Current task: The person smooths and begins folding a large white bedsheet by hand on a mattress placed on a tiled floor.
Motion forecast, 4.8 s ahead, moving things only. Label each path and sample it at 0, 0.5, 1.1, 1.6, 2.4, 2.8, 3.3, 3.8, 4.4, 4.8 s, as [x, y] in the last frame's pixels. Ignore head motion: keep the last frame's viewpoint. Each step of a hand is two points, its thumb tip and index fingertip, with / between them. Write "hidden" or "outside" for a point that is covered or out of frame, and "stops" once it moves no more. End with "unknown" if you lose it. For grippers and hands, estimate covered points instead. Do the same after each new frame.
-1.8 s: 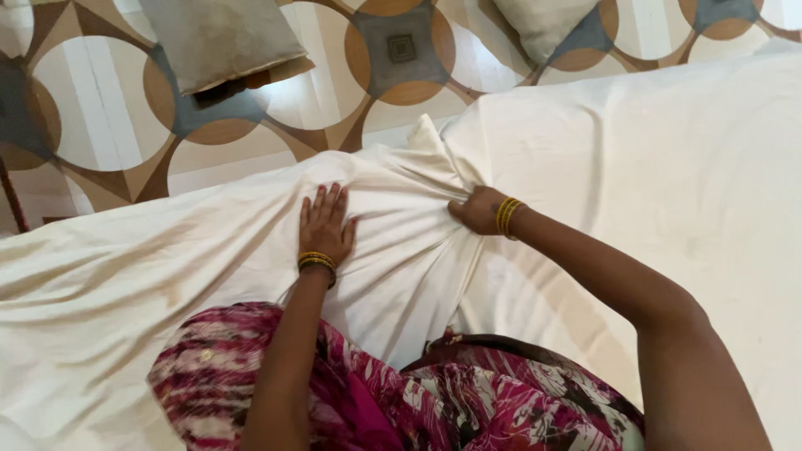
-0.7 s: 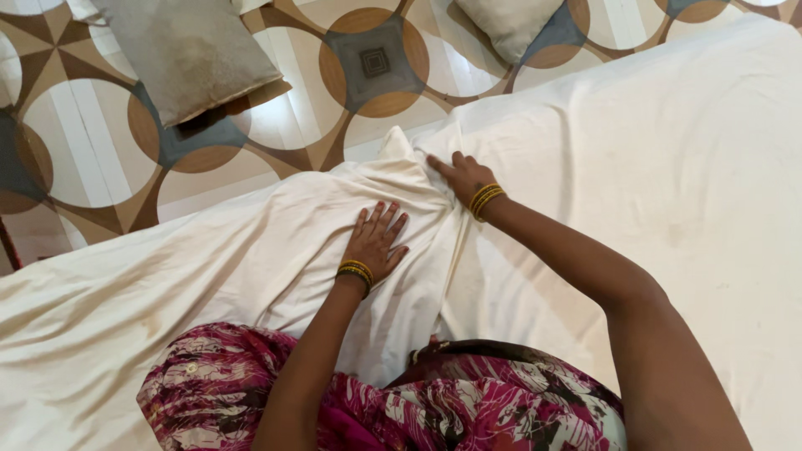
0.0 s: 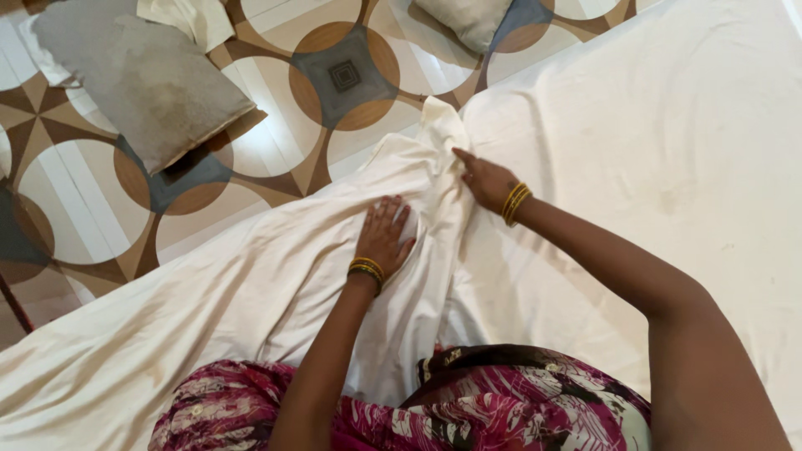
large white bedsheet: [432, 263] [444, 260] [450, 253] [471, 251] [486, 237] [487, 224] [493, 228] [503, 218] [573, 182] [574, 198]
left hand: [414, 240]/[406, 205] [428, 236]/[430, 215] [427, 234]/[430, 210] [429, 234]/[432, 203] [453, 198]/[444, 167] [456, 202]/[450, 164] [456, 223]/[465, 196] stops
right hand: [467, 178]/[459, 150] [457, 213]/[447, 186] [461, 209]/[445, 207] [533, 193]/[522, 173] [527, 140]/[534, 111] [520, 136]/[536, 108] [496, 157]/[534, 121] stops

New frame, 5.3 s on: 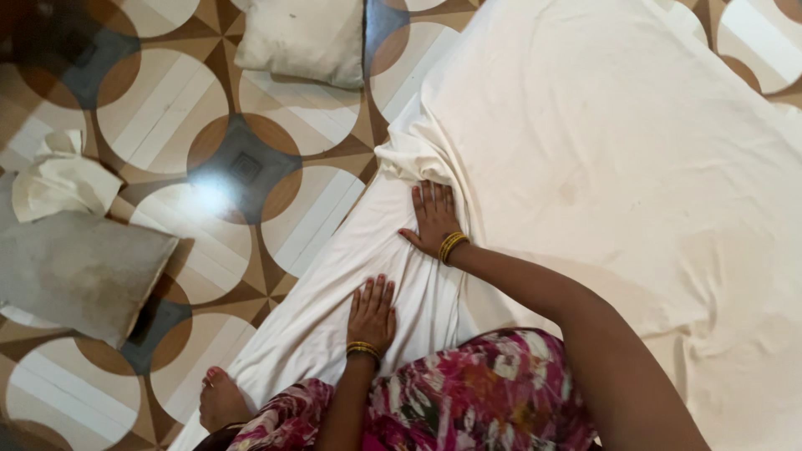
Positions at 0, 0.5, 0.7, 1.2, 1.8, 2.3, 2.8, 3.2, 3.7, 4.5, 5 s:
large white bedsheet: [482, 238] [499, 262] [508, 277] [507, 327] [511, 354] [508, 346] [478, 330] [459, 335] [448, 333] [465, 329] [481, 326]
left hand: [392, 309]/[389, 280] [391, 310]/[390, 281] [393, 309]/[392, 280] [397, 303]/[395, 275] [419, 293]/[427, 266] [421, 293]/[430, 265] [421, 294]/[430, 266] [420, 293]/[430, 266] [420, 292]/[428, 264] [420, 294]/[428, 266] [423, 291]/[419, 253]
right hand: [401, 231]/[417, 186] [411, 256]/[418, 220] [434, 285]/[441, 252] [450, 291]/[462, 268] [500, 278]/[515, 260] [455, 276]/[471, 257] [539, 278]/[535, 252] [502, 261]/[512, 240] [463, 252]/[482, 229] [503, 233]/[531, 217] [417, 268]/[422, 241]

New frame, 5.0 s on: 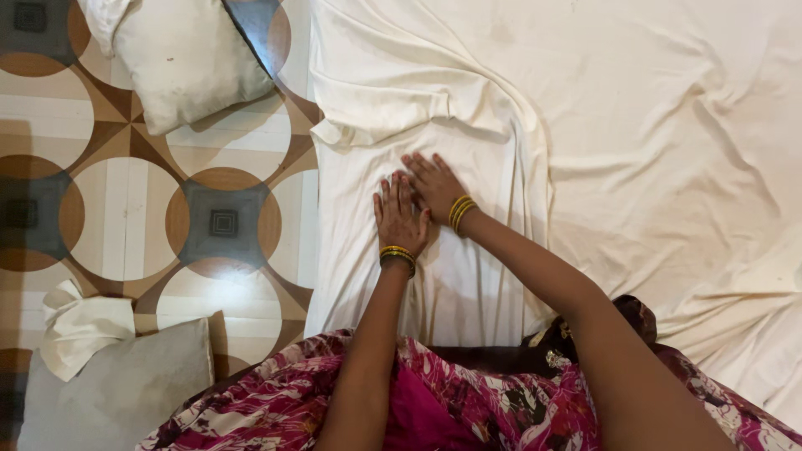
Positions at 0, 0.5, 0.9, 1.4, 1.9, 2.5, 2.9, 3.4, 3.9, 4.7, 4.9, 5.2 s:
large white bedsheet: [501, 207] [504, 194] [511, 189] [507, 190] [491, 219] [502, 219] [481, 204] [503, 179] [482, 183] [497, 145] [499, 137] [505, 136]
left hand: [428, 209]/[401, 176] [387, 188]/[372, 163] [398, 173]/[380, 144] [400, 172]/[386, 141] [399, 175]/[395, 149] [407, 174]/[408, 146] [408, 174]/[407, 144] [409, 177]/[407, 144] [408, 177]/[405, 145] [424, 194]/[421, 160] [440, 216]/[424, 183] [467, 223]/[445, 187]
right hand: [412, 196]/[401, 169] [414, 162]/[418, 126] [425, 146]/[442, 118] [424, 150]/[433, 125] [558, 167]/[564, 159] [560, 139]/[576, 160] [529, 111]/[528, 105] [387, 109]/[394, 104] [427, 125]/[428, 122] [462, 205]/[432, 169] [471, 205]/[442, 167] [474, 201]/[444, 164]

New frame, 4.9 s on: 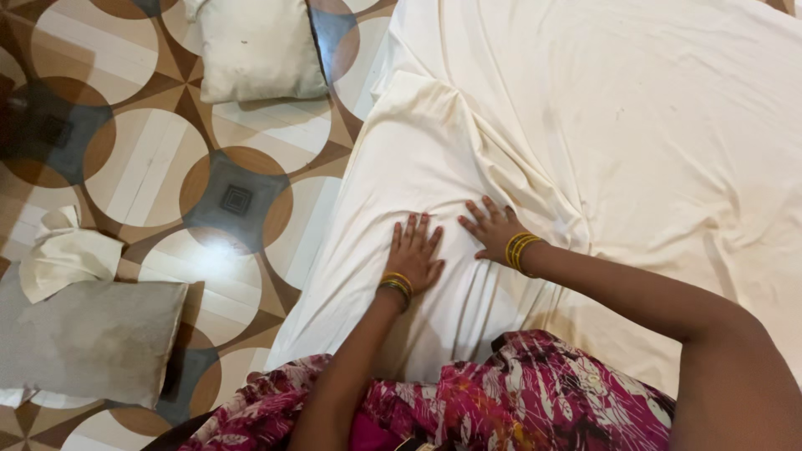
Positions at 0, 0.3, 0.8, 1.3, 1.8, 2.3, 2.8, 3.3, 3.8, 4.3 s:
large white bedsheet: [520, 207] [525, 208] [525, 209] [505, 220] [498, 226] [491, 221] [503, 208] [476, 268] [474, 224] [470, 239]
left hand: [443, 262]/[438, 226] [466, 276]/[456, 236] [416, 240]/[421, 221] [401, 236]/[387, 205] [387, 221]/[375, 192] [375, 209]/[349, 185] [366, 203]/[344, 185] [351, 193]/[345, 189] [358, 194]/[349, 177] [358, 194]/[352, 177]
right hand: [475, 260]/[459, 216] [479, 256]/[462, 214] [480, 255]/[461, 213] [451, 272]/[448, 266] [460, 281]/[460, 280] [448, 285]/[454, 276] [441, 236]/[441, 227] [443, 238]/[427, 195] [524, 282]/[525, 285] [517, 365]/[527, 369]

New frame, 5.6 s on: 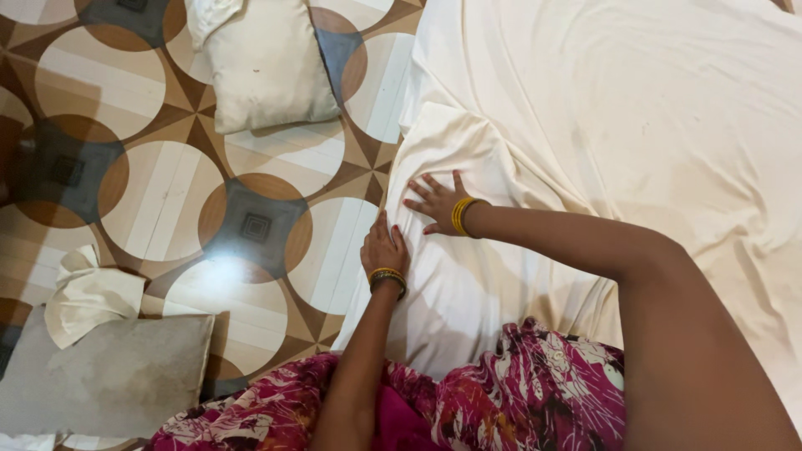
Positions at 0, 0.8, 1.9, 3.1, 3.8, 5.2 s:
large white bedsheet: [508, 257] [512, 258] [522, 268] [531, 223] [529, 216] [517, 162]
left hand: [395, 227]/[382, 211] [399, 226]/[381, 211] [394, 224]/[379, 211] [428, 177]/[424, 156] [439, 182]/[426, 163] [441, 176]/[416, 149]
right hand: [422, 235]/[404, 201] [446, 228]/[426, 197] [467, 244]/[440, 210] [488, 146]/[485, 132] [458, 152]/[439, 142] [440, 99]/[428, 69]

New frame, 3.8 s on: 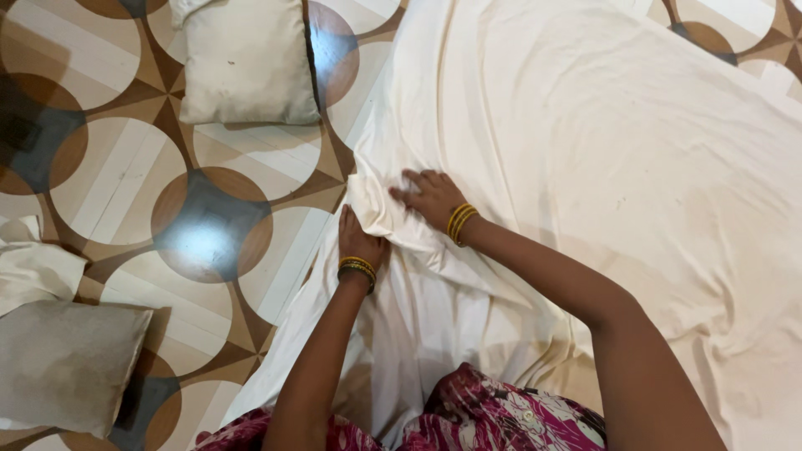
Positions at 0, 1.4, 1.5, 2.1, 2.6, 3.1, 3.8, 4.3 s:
large white bedsheet: [476, 282] [475, 221] [477, 222] [478, 219] [487, 221] [484, 232] [538, 219] [537, 225]
left hand: [390, 227]/[380, 204] [390, 222]/[367, 189] [391, 224]/[370, 190] [389, 220]/[383, 185] [388, 222]/[382, 186] [389, 221]/[382, 184] [392, 184]/[374, 176] [381, 136]/[368, 145]
right hand: [413, 200]/[392, 187] [406, 137]/[398, 102] [405, 125]/[398, 92] [478, 120]/[474, 112] [495, 119]/[488, 94] [482, 143]/[484, 115] [450, 250]/[464, 174] [436, 210]/[472, 148]

